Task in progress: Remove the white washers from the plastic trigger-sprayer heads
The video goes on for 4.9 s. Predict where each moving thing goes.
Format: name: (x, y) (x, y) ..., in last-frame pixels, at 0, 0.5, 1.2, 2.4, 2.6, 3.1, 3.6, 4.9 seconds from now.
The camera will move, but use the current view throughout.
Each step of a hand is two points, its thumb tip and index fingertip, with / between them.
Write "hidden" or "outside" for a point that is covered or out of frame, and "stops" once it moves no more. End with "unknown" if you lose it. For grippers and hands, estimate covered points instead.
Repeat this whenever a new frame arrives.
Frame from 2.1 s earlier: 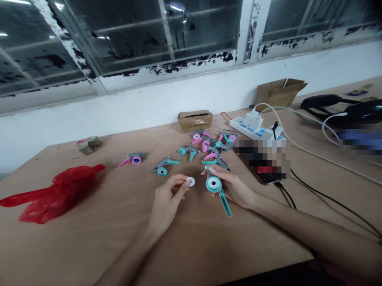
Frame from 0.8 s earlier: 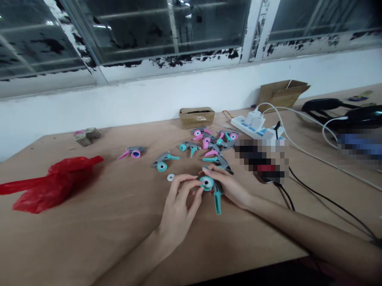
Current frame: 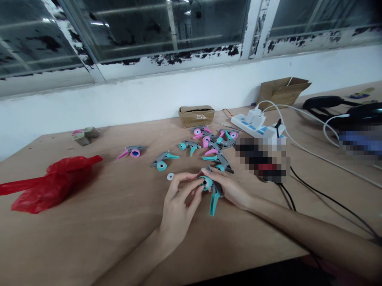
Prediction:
teal and grey trigger-sprayer head: (212, 189) (212, 192) (213, 188) (214, 194) (214, 194) (210, 197) (218, 189) hidden
white washer: (205, 184) (203, 186) (205, 181) hidden hidden hidden (201, 188) (182, 193)
left hand: (198, 189)/(206, 182) (198, 187)/(204, 187) (197, 189)/(207, 182) (202, 189)/(205, 191) (200, 188)/(204, 190) (198, 190)/(201, 195) (195, 187)/(196, 189) (137, 154)/(132, 149)
right hand: (204, 170)/(202, 180) (201, 173)/(203, 182) (204, 168)/(204, 180) (198, 174)/(202, 185) (198, 174)/(203, 185) (197, 177)/(202, 186) (203, 171)/(207, 185) (183, 194)/(181, 192)

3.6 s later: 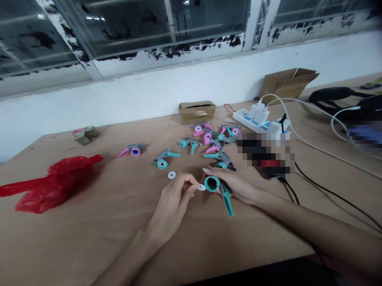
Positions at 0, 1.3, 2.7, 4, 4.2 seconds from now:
teal and grey trigger-sprayer head: (219, 189) hidden (209, 207) stops
white washer: (172, 175) (172, 175) (168, 177) (185, 197) (186, 196)
white washer: (202, 188) (183, 193) (183, 193) hidden hidden
pink and grey trigger-sprayer head: (133, 150) (130, 152) (137, 234) (172, 203) (175, 202)
left hand: (195, 186)/(197, 189) (137, 153)/(132, 148) (160, 229)/(161, 209) (187, 203)/(182, 190) (187, 204)/(184, 192)
right hand: (204, 170)/(208, 183) (184, 193)/(182, 190) (168, 185)/(170, 176) (186, 192)/(185, 194) (184, 195)/(188, 193)

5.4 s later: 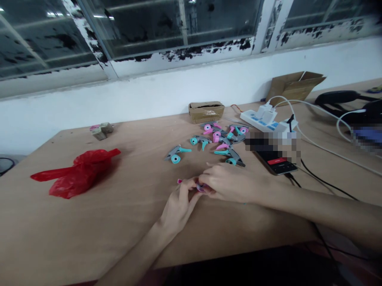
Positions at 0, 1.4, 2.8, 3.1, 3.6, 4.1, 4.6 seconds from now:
white washer: hidden hidden (204, 179) (202, 175) (221, 186) stops
pink and grey trigger-sprayer head: (198, 188) (200, 188) (223, 125) stops
left hand: (201, 193)/(198, 186) (201, 194)/(203, 191) (206, 181)/(203, 179) (206, 176)/(206, 179) (217, 185)/(216, 182) (221, 185)/(214, 186) (221, 188)/(221, 187)
right hand: (205, 191)/(207, 190) (207, 200)/(203, 192) (224, 193)/(216, 182) (225, 194)/(221, 179) (223, 198)/(220, 183) stops

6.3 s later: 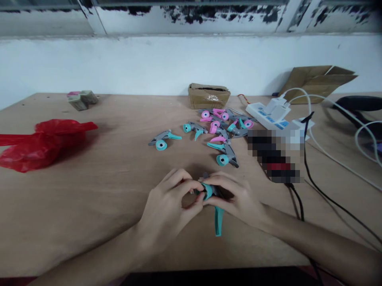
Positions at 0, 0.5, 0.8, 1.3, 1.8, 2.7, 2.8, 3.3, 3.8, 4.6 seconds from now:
teal and grey trigger-sprayer head: (213, 198) (213, 197) (213, 196) (220, 199) (215, 152) (213, 143) stops
white washer: hidden hidden hidden (219, 192) (211, 145) hidden hidden hidden hidden hidden
teal and grey trigger-sprayer head: (163, 140) (163, 140) (163, 140) (163, 139) (164, 142) (208, 172) (210, 173) (219, 193) (219, 201) (219, 204)
white washer: (161, 145) (161, 145) (161, 145) (161, 145) (159, 148) (195, 172) (197, 175) hidden hidden hidden
left hand: (199, 194)/(202, 193) (202, 191)/(202, 196) (203, 193)/(207, 194) (164, 150)/(161, 139) (164, 150)/(164, 143) (196, 186)/(190, 175) (196, 186)/(192, 176) (202, 195)/(206, 195) (202, 205)/(204, 205) (201, 207)/(205, 208)
right hand: (206, 202)/(201, 186) (205, 201)/(200, 186) (204, 201)/(204, 186) (213, 209)/(217, 183) (209, 155)/(208, 141) (204, 186)/(199, 173) (204, 185)/(201, 173) (208, 181)/(210, 187) (204, 186)/(213, 194) (203, 189)/(219, 195)

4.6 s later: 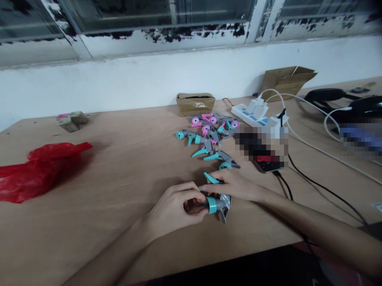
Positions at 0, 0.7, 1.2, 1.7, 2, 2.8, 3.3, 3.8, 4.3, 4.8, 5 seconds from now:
left hand: (203, 207)/(206, 207) (204, 209)/(208, 207) (207, 209)/(212, 208) (208, 215)/(213, 210) (209, 214)/(213, 207) (209, 213)/(214, 210) (206, 208)/(210, 207) (208, 209)/(212, 208) (206, 210)/(210, 208) (207, 211)/(213, 207) (206, 210)/(213, 205)

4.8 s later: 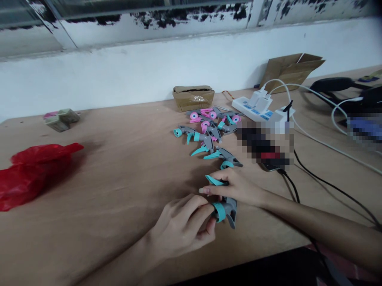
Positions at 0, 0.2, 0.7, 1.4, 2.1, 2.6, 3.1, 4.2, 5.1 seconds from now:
teal and grey trigger-sprayer head: (226, 207) (226, 204) (222, 201) (222, 200) (212, 189) (211, 190) (211, 189) (213, 182) (214, 184)
white washer: hidden hidden hidden (202, 195) (187, 177) (188, 177) (180, 170) (198, 181) (200, 185)
left hand: (208, 216)/(215, 212) (207, 215)/(215, 210) (204, 212)/(208, 212) (189, 199)/(195, 203) (180, 178)/(182, 183) (188, 180)/(183, 174) (182, 171)/(186, 173) (193, 186)/(201, 182) (200, 198)/(203, 189)
right hand: (202, 194)/(220, 198) (203, 191)/(214, 197) (202, 185)/(210, 192) (204, 183)/(215, 192) (208, 206)/(207, 187) (209, 215)/(204, 191) (205, 210)/(204, 190) (201, 194)/(211, 182) (206, 194)/(213, 182)

